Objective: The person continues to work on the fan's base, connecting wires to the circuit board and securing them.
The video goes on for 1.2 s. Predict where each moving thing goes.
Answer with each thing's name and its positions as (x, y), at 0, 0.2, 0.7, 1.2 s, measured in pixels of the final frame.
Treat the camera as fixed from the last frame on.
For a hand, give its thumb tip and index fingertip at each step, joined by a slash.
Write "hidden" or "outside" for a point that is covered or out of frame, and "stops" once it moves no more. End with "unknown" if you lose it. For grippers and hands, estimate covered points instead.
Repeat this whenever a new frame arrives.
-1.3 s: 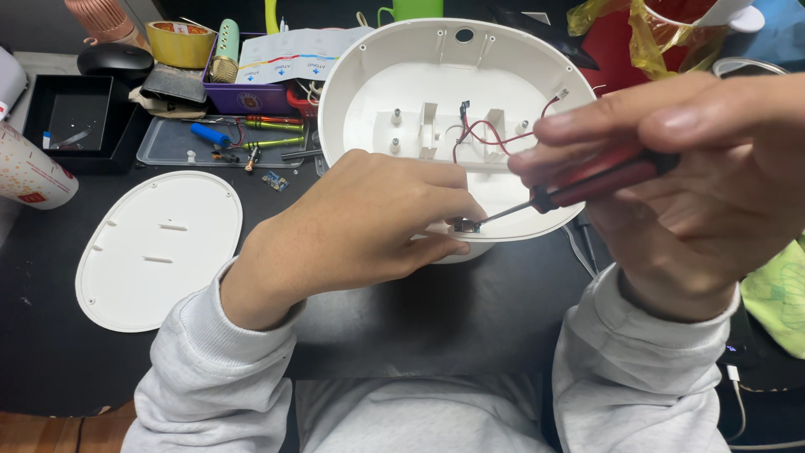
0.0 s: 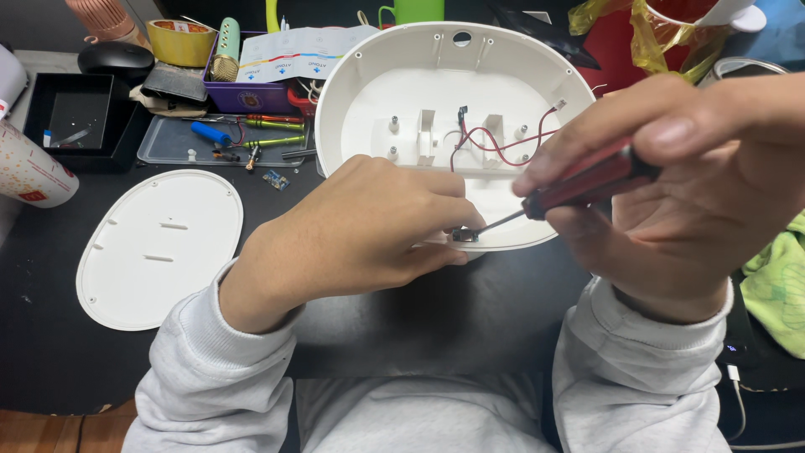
right hand: (544, 195)/(661, 132) (540, 205)/(670, 136) (534, 212)/(665, 147) (543, 198)/(651, 143)

